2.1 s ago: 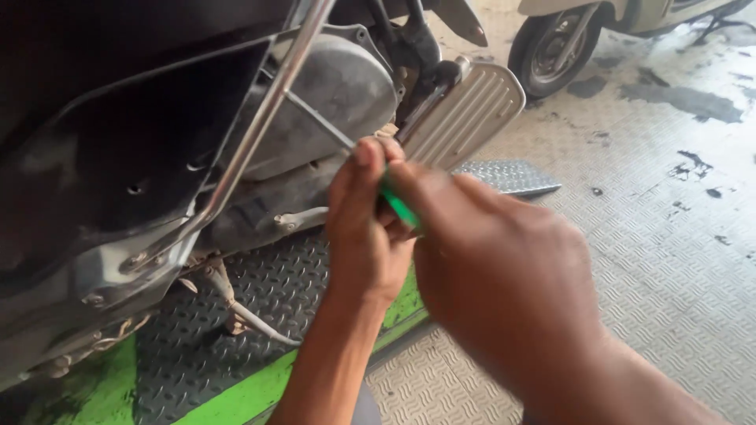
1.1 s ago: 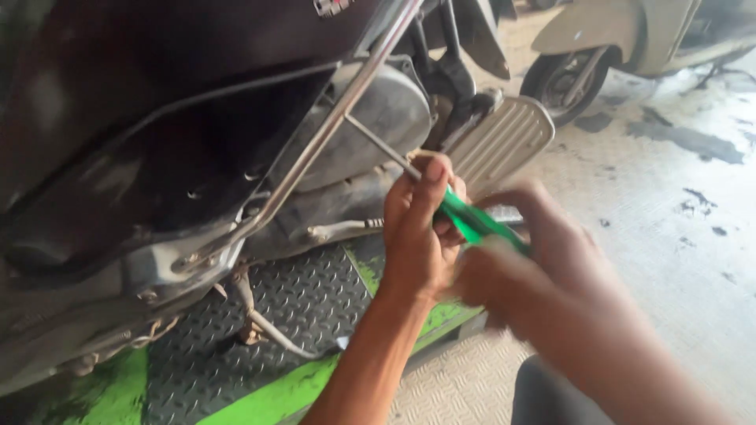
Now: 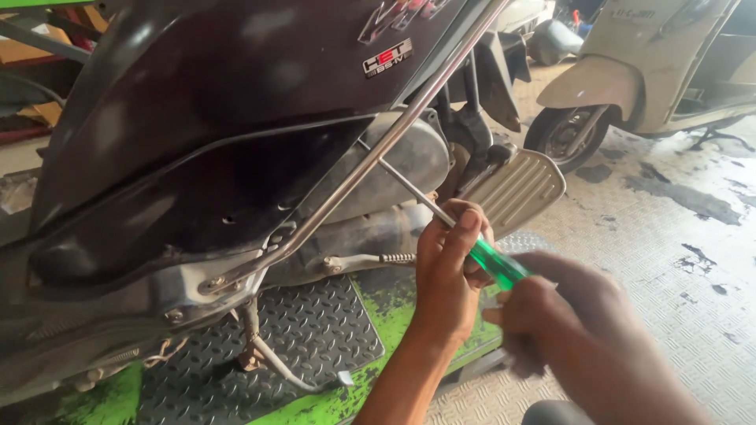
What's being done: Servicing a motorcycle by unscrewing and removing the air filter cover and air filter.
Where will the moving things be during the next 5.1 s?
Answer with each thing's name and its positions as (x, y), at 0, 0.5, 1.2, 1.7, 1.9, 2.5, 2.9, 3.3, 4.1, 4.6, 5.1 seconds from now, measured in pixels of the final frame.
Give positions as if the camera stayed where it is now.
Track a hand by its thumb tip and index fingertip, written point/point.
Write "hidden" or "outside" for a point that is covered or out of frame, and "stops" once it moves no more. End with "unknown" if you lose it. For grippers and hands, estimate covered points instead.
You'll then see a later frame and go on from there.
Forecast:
long screwdriver with green handle: (451, 223) (453, 223) (455, 221) (450, 225) (461, 220) (462, 229) (454, 234) (461, 234) (467, 266) (463, 288) (459, 292)
left hand: (475, 216)/(479, 224) (480, 217)/(482, 224) (481, 211)/(480, 217) (478, 210)/(476, 220) (481, 213)/(481, 222) (448, 205)/(463, 228) (430, 192)/(446, 212) (426, 189)/(443, 197) (394, 183)/(425, 194) (406, 181)/(427, 185) (409, 177)/(429, 187)
right hand: (515, 293)/(508, 277) (528, 284)/(513, 271) (530, 288)/(517, 245) (514, 295)/(511, 245) (523, 291)/(518, 250) (531, 295)/(528, 251) (521, 300)/(518, 270) (533, 311)/(530, 282) (510, 342)/(536, 314) (507, 394)/(513, 359) (490, 379)/(491, 352)

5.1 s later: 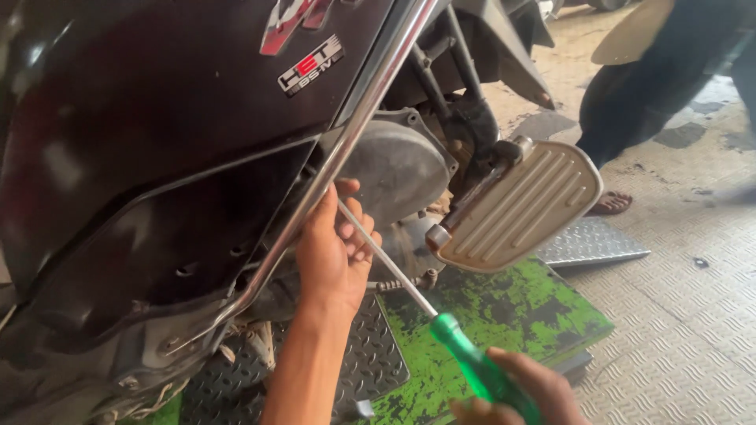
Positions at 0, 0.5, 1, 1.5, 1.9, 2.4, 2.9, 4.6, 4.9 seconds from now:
long screwdriver with green handle: (423, 303) (389, 327) (348, 365) (357, 371) (358, 401) outside outside hidden (373, 357)
left hand: (327, 181)/(354, 190) (349, 218)/(372, 250) (325, 280)/(343, 319) (333, 298)/(352, 334) (333, 324)/(350, 360) (341, 386)/(351, 407) (360, 396)/(372, 411) (368, 309)/(382, 295) (330, 265)/(343, 261)
right hand: (482, 394)/(484, 361) (479, 315)/(469, 305) (326, 170)/(334, 126) (316, 156)/(314, 137) (316, 153)/(304, 133) (368, 356)/(368, 356) outside unknown

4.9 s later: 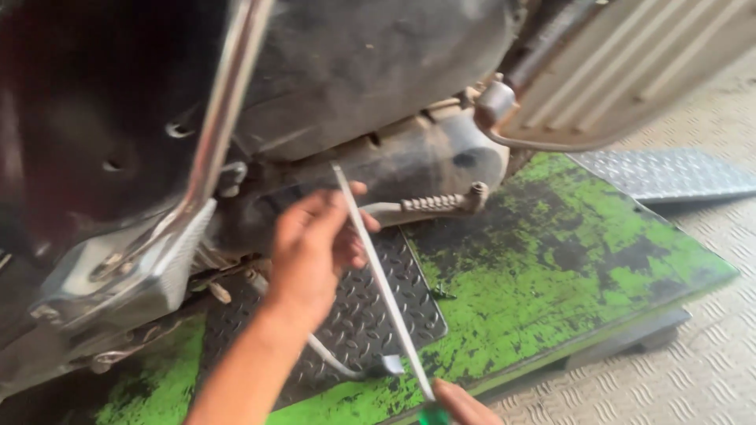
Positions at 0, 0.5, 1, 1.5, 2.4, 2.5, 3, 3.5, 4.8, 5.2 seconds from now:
long screwdriver with green handle: (408, 342) (391, 330) (377, 339) (395, 299) (402, 328) (407, 340) (409, 342) (394, 351) (411, 340) (414, 337)
left hand: (345, 199)/(367, 194) (341, 181)/(352, 183) (335, 180)/(349, 181) (362, 191)/(384, 198) (424, 338)/(437, 324) (428, 346)/(438, 331) (437, 377)/(445, 360) (422, 387)/(435, 361) (422, 377)/(438, 354) (433, 391)/(437, 304)

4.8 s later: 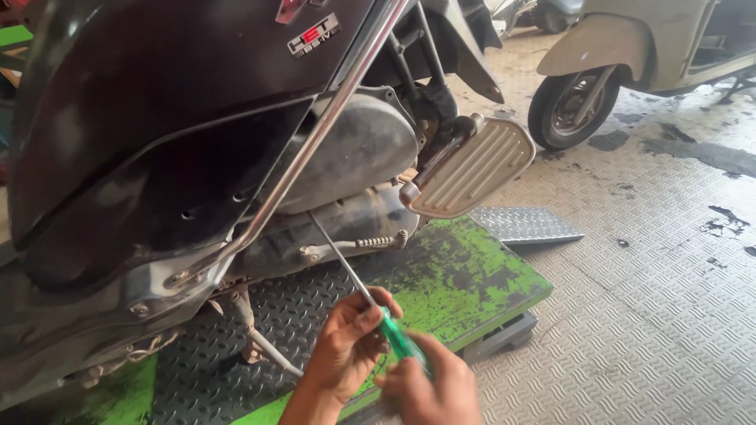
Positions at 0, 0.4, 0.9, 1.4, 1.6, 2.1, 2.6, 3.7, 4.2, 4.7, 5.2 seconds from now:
long screwdriver with green handle: (371, 301) (372, 300) (381, 300) (372, 305) (370, 302) (374, 300) (380, 295) (373, 304) (452, 333) (475, 346) (470, 374)
left hand: (379, 307)/(386, 301) (385, 309)/(384, 279) (390, 306)/(388, 294) (386, 305)/(390, 292) (378, 295)/(389, 274) (350, 261)/(358, 253) (342, 243)/(348, 235) (317, 223)/(332, 218) (306, 202)/(320, 192) (309, 216)/(322, 214) (366, 311)/(364, 305)
right hand: (397, 361)/(402, 335) (415, 359)/(422, 340) (416, 366)/(425, 324) (407, 377)/(412, 332) (414, 371)/(413, 348) (419, 355)/(417, 337) (426, 351)/(415, 336) (411, 359)/(412, 326) (513, 395)/(502, 370) (549, 408)/(539, 383) outside

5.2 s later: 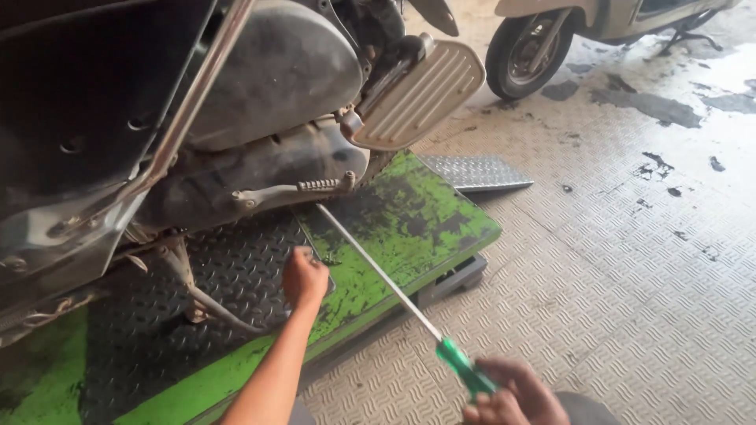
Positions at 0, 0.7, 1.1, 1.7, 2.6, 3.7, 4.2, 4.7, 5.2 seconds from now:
long screwdriver with green handle: (422, 319) (387, 222) (383, 218) (379, 176) (394, 172) (393, 189) (397, 190) (390, 188) (392, 194)
left hand: (320, 262)/(318, 256) (324, 145)/(326, 147) (324, 142)/(326, 143) (354, 156)/(363, 159) (410, 189)/(417, 186) (409, 191)/(421, 195) (411, 191)/(420, 194) (408, 191)/(421, 197) (399, 187)/(430, 196)
right hand: (499, 387)/(487, 364) (427, 277)/(421, 248) (419, 266)/(413, 233) (410, 229)/(400, 185) (434, 208)/(430, 188) (450, 237)/(434, 199) (460, 251)/(445, 213) (454, 243)/(453, 214) (437, 244)/(450, 223)

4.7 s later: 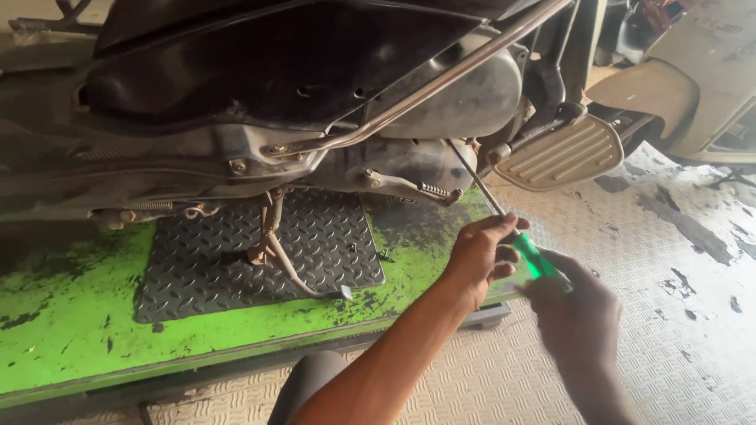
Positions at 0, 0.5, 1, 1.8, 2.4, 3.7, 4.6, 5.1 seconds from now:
long screwdriver with green handle: (501, 213) (500, 218) (508, 218) (511, 224) (511, 223) (515, 230) (511, 229) (503, 232)
left hand: (518, 222)/(528, 231) (511, 215)/(533, 235) (528, 225)/(525, 236) (530, 230)/(525, 218) (526, 234)/(525, 219) (529, 245)/(530, 231) (529, 242)/(528, 229) (498, 217)/(507, 199)
right hand: (538, 281)/(543, 258) (524, 276)/(542, 264) (532, 267)/(523, 251) (547, 269)/(548, 261) (539, 272)/(540, 266) (545, 289)/(541, 277) (555, 280)/(551, 277) (530, 292)/(536, 279)

